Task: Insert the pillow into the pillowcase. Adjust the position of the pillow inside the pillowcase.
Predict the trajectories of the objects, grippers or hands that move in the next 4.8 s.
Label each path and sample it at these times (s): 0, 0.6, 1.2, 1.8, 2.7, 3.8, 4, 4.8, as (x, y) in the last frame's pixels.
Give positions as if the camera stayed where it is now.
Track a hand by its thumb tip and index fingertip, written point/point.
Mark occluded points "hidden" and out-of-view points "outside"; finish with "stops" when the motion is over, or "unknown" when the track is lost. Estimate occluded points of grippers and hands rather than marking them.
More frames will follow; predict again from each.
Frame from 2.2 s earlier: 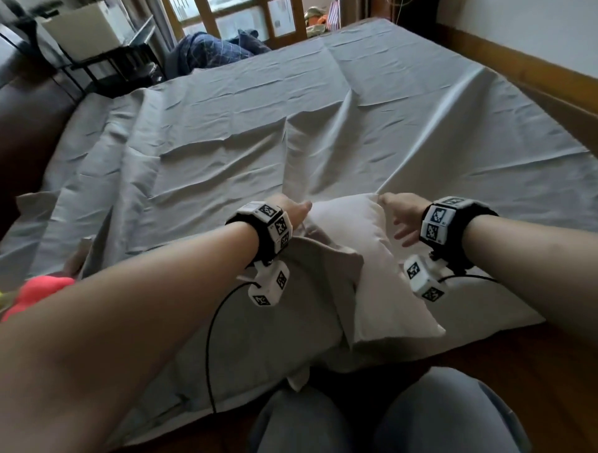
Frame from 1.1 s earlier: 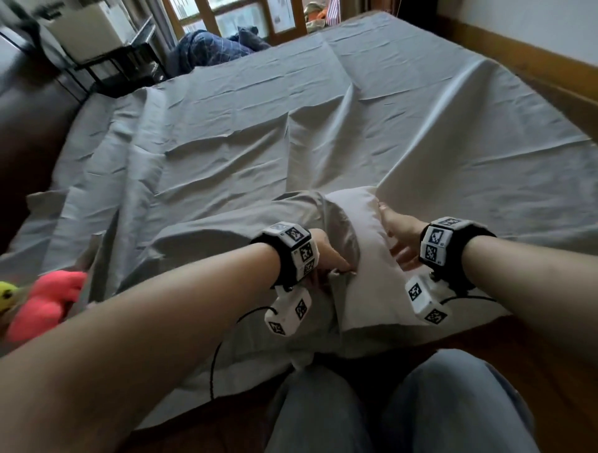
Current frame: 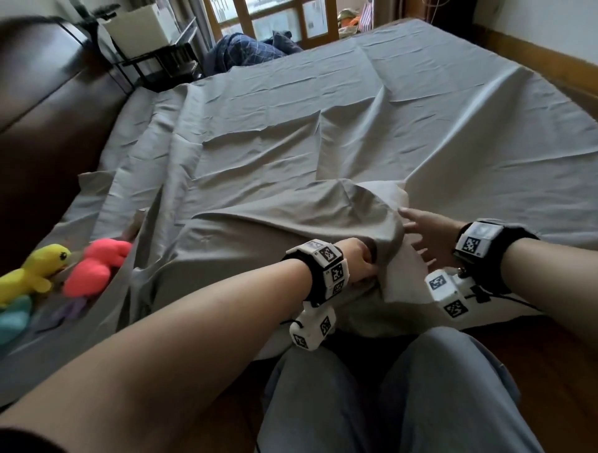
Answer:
white pillow: (402, 248) (376, 199) hidden hidden hidden hidden (385, 188) hidden
gray pillowcase: (271, 245) (268, 277) (250, 273) (260, 279) (263, 277) (283, 265) (300, 273) (293, 261)
left hand: (379, 268)/(368, 277) (199, 283)/(186, 270) (168, 322)/(167, 324) (181, 304)/(174, 298) (180, 287)/(173, 288) (233, 254)/(224, 260) (255, 300)/(248, 301) (236, 250)/(226, 250)
right hand: (396, 207)/(388, 240) (245, 259)/(248, 245) (208, 262)/(208, 256) (215, 249)/(216, 249) (209, 235)/(210, 235) (258, 203)/(266, 200) (293, 251)/(295, 242) (269, 193)/(278, 189)

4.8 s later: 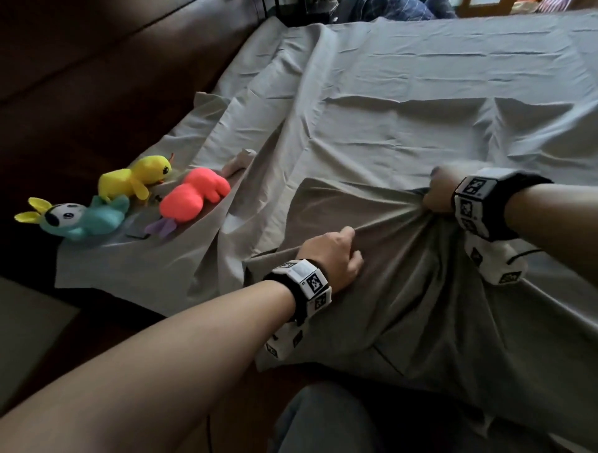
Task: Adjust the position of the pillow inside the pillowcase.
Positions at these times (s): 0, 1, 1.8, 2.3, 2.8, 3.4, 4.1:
gray pillowcase: (430, 294) (440, 298) (458, 294) (495, 282) (499, 287) (540, 275) (443, 293)
left hand: (362, 250)/(348, 243) (384, 266)/(373, 258) (255, 214)/(246, 211) (367, 306)/(350, 286) (366, 279)/(365, 269) (401, 181)/(391, 163) (392, 251)/(352, 247)
right hand: (428, 194)/(439, 193) (418, 235)/(406, 205) (516, 215)/(518, 204) (438, 341)/(452, 318) (492, 313)/(483, 312) outside (554, 256)/(587, 267)

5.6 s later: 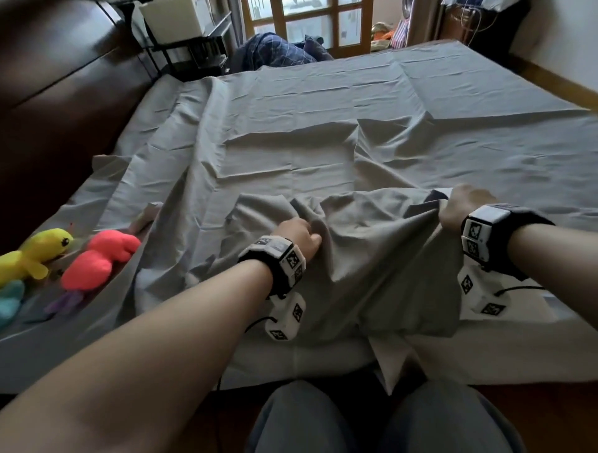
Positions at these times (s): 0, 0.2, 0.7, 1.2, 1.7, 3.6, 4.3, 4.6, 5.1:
white pillow: (450, 194) (463, 208) (472, 256) (460, 290) (459, 294) (445, 107) (485, 199) (450, 270) (440, 235)
gray pillowcase: (341, 266) (356, 275) (348, 233) (336, 233) (338, 253) (290, 166) (332, 252) (325, 287) (310, 213)
left hand: (319, 236)/(309, 246) (375, 248)/(354, 250) (441, 246)/(432, 247) (454, 236)/(450, 243) (453, 296)/(450, 306) (456, 155)/(451, 166) (355, 226)/(337, 169) (311, 247)/(313, 243) (294, 231)/(286, 229)
right hand: (436, 207)/(443, 213) (460, 220)/(471, 223) (513, 195)/(477, 231) (510, 194)/(454, 238) (493, 230)/(441, 286) (436, 140)/(438, 143) (447, 140)/(458, 167) (420, 257)/(429, 253) (426, 206)/(421, 203)

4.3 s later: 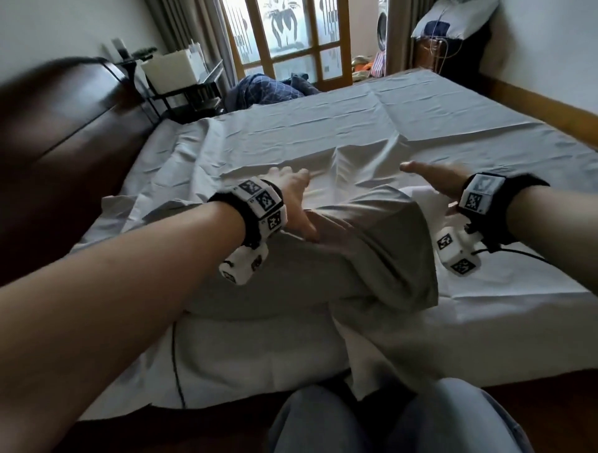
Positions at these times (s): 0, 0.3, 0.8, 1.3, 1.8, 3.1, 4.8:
white pillow: (432, 207) (408, 269) (399, 240) (409, 283) (407, 286) hidden hidden
gray pillowcase: (308, 262) (306, 293) (290, 231) (311, 284) (296, 259) (331, 272) (334, 284)
left hand: (323, 237)/(308, 192) (291, 259)/(293, 255) (277, 247)/(271, 246) (323, 260)/(305, 263) (373, 241)/(353, 252) (329, 246)/(320, 254) (278, 250)/(276, 250)
right hand: (390, 163)/(411, 183) (385, 260)/(392, 256) (386, 217)/(382, 215) (389, 229)/(394, 235) (424, 217)/(399, 253) (446, 209)/(452, 216) unknown

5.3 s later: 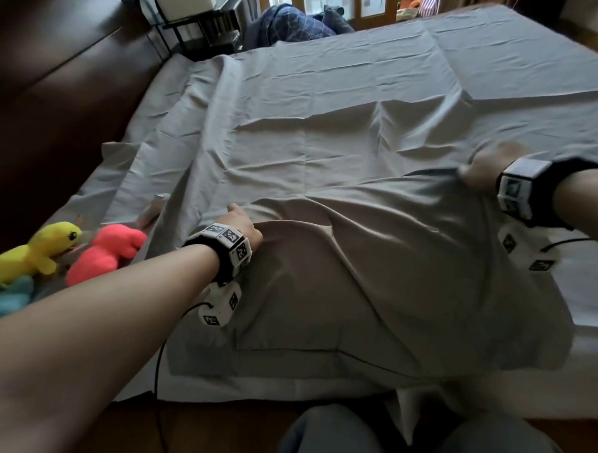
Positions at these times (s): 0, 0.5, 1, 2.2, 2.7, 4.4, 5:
gray pillowcase: (369, 285) (358, 276) (339, 290) (323, 282) (323, 281) hidden (373, 269)
left hand: (247, 233)/(226, 212) (238, 239)/(223, 252) (208, 286)/(196, 299) (204, 302)/(201, 309) (203, 294)/(197, 307) unknown
right hand: (467, 164)/(477, 171) (431, 166)/(457, 158) (262, 287)/(274, 254) (268, 322)/(269, 318) (264, 317)/(267, 313) unknown

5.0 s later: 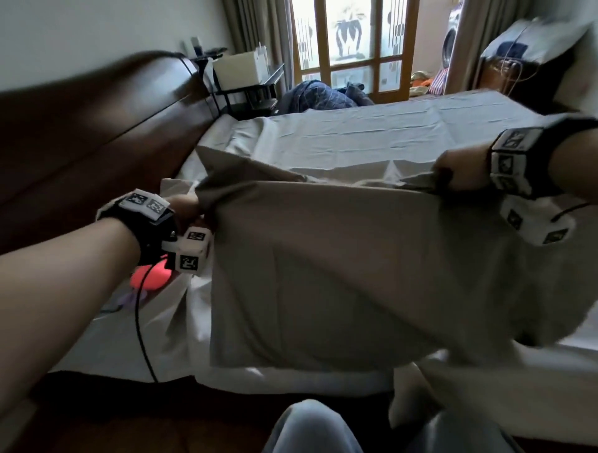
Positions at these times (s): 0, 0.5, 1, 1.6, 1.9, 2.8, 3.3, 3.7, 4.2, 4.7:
gray pillowcase: (383, 271) (368, 283) (375, 287) (376, 292) (383, 298) (378, 296) (368, 299) (361, 297) (379, 310) (370, 312)
right hand: (449, 187)/(441, 193) (361, 226)/(372, 223) (354, 244)/(364, 244) (382, 254)/(394, 256) (387, 265)/(400, 265) (381, 260)/(391, 261) (356, 262)/(367, 262) (364, 262)/(375, 261) (388, 272)/(400, 269) (313, 290)/(313, 260)

